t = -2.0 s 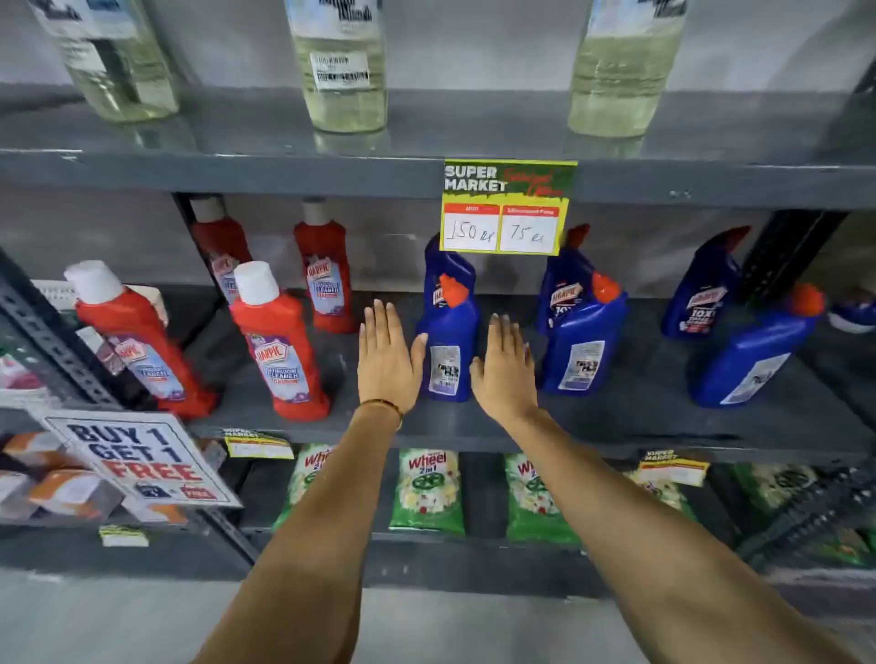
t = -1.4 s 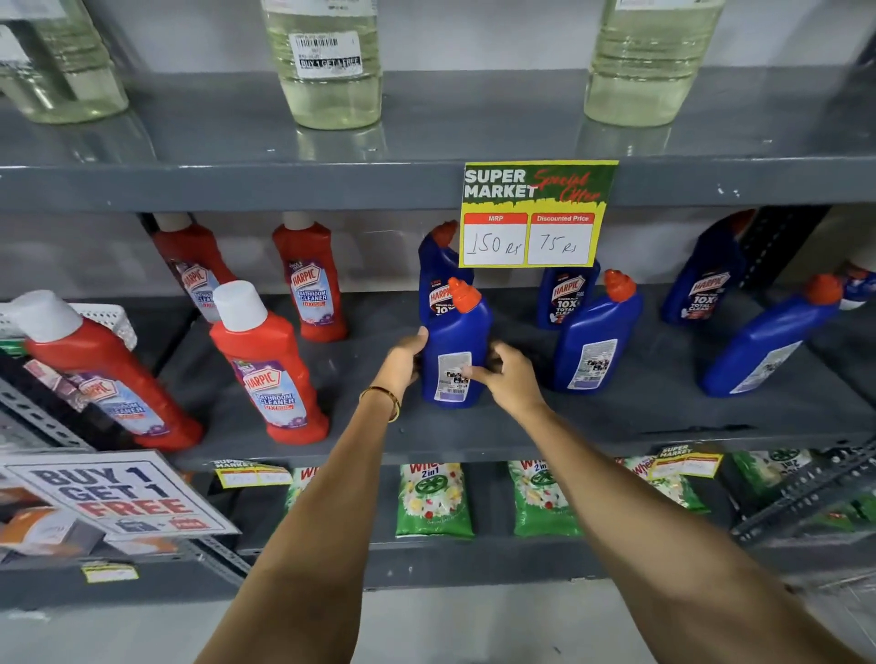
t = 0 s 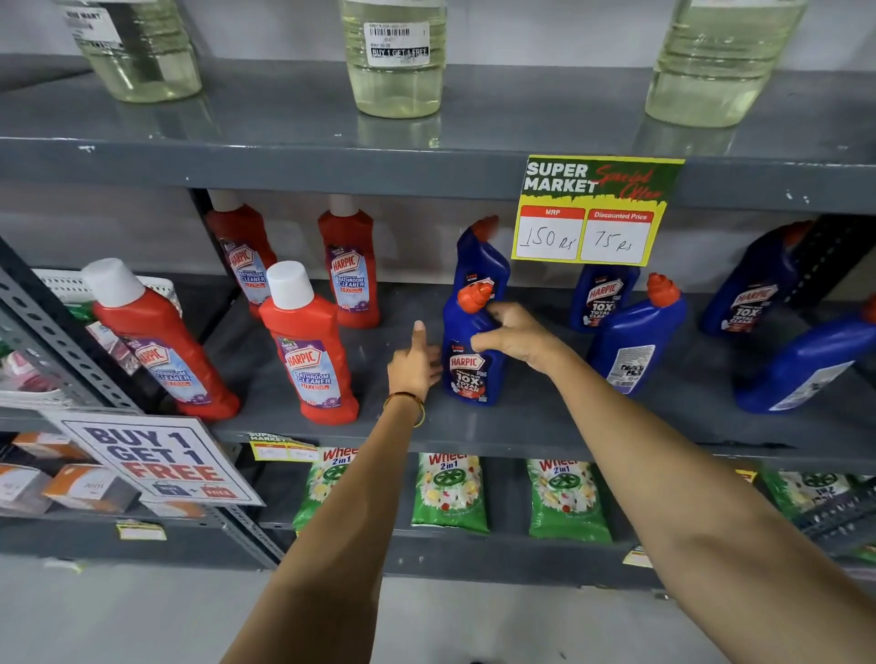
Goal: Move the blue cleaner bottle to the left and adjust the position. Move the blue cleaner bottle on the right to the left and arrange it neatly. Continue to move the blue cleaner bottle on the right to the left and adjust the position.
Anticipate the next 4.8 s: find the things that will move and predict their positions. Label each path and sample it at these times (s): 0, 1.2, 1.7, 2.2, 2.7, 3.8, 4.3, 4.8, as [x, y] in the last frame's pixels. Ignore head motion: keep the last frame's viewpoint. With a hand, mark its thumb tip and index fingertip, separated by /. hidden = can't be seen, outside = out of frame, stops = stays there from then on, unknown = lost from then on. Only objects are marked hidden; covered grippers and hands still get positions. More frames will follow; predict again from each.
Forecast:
blue cleaner bottle with orange cap: [810, 364] [810, 364] [810, 364] [810, 364] [810, 364] [801, 353] [816, 340] [811, 348]
left hand: [421, 321]/[442, 347] [588, 297]/[604, 318] [593, 284]/[623, 326] [579, 294]/[603, 346] [581, 327]/[607, 358] [781, 307]/[807, 343] [744, 300]/[767, 345] [768, 318]/[785, 353]
right hand: [472, 348]/[466, 330] [635, 350]/[635, 346] [627, 307]/[623, 319] [640, 343]/[629, 315] [648, 357]/[634, 314] [791, 379]/[786, 362] [818, 350]/[808, 317] [830, 367]/[801, 329]

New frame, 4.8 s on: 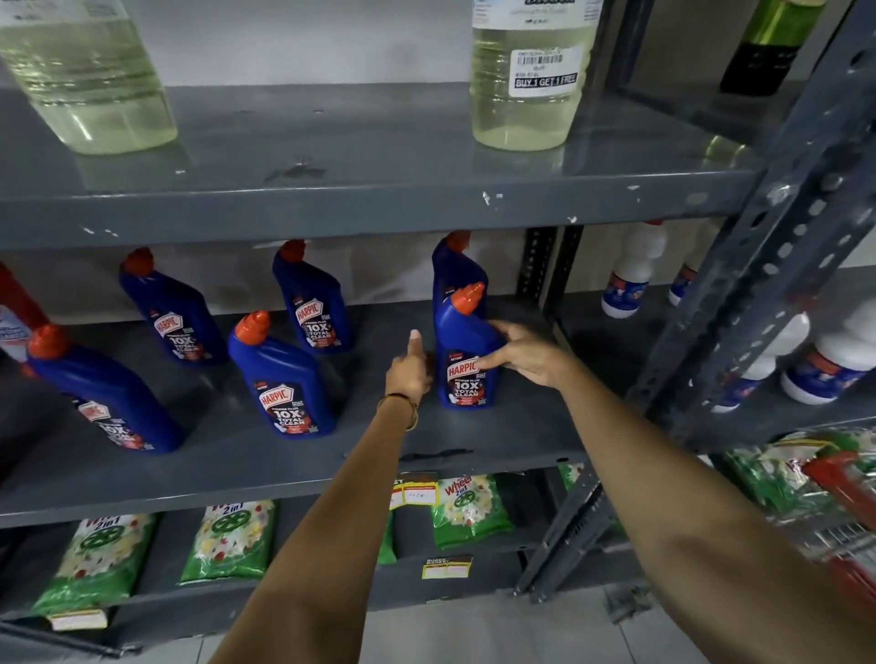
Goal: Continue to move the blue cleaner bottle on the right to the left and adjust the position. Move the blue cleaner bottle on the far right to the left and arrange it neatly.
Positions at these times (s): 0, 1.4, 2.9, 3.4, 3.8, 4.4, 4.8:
blue cleaner bottle with orange cap: [282, 381] [282, 381] [282, 381] [282, 381] [288, 379] [292, 390] [293, 400]
blue cleaner bottle with orange cap: [467, 352] [481, 379] [483, 386] stops
left hand: [415, 328]/[443, 360] [435, 389]/[459, 413] [339, 429]/[356, 451] [228, 402]/[268, 418] [242, 396]/[285, 407] [238, 414]/[281, 429] [238, 424]/[279, 441]
right hand: [475, 370]/[465, 334] [508, 453]/[491, 411] [457, 460]/[471, 447] [321, 436]/[328, 434] [313, 454]/[317, 422] [321, 472]/[324, 428] [322, 483]/[331, 437]

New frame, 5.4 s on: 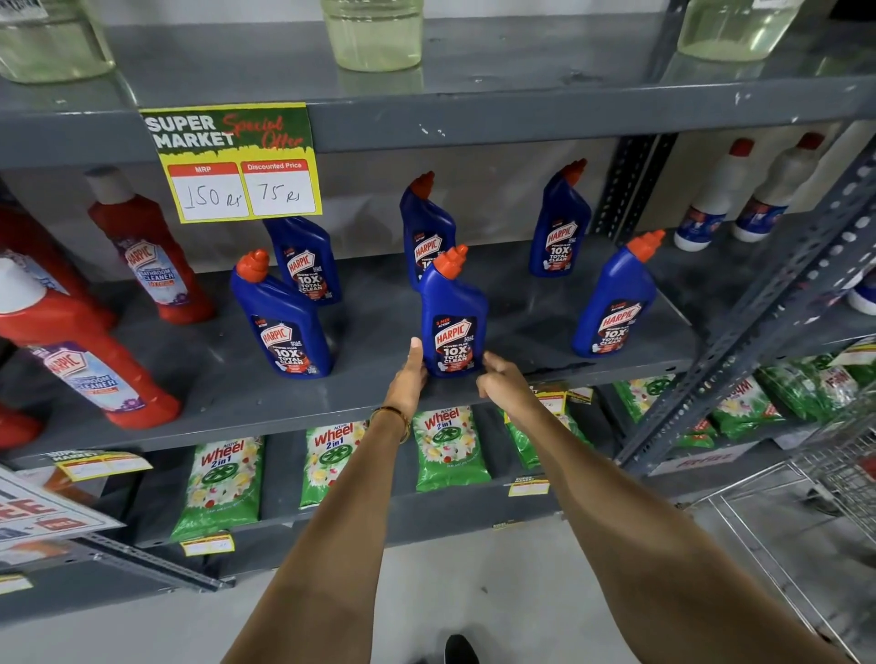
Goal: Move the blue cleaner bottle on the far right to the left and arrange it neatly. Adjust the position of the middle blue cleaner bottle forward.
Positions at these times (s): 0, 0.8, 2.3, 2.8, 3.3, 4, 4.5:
blue cleaner bottle with orange cap: [281, 322] [281, 322] [282, 320] [294, 331] [293, 341] stops
left hand: [417, 336]/[431, 354] [419, 338]/[430, 354] [240, 331]/[278, 347] [243, 346]/[284, 365] [247, 355]/[286, 376] [251, 358]/[283, 379] [256, 360]/[286, 385]
right hand: [479, 390]/[479, 354] [482, 388]/[471, 359] [308, 389]/[320, 360] [324, 402]/[327, 368] [330, 414]/[341, 373] [327, 415]/[343, 372] [321, 413]/[329, 375]

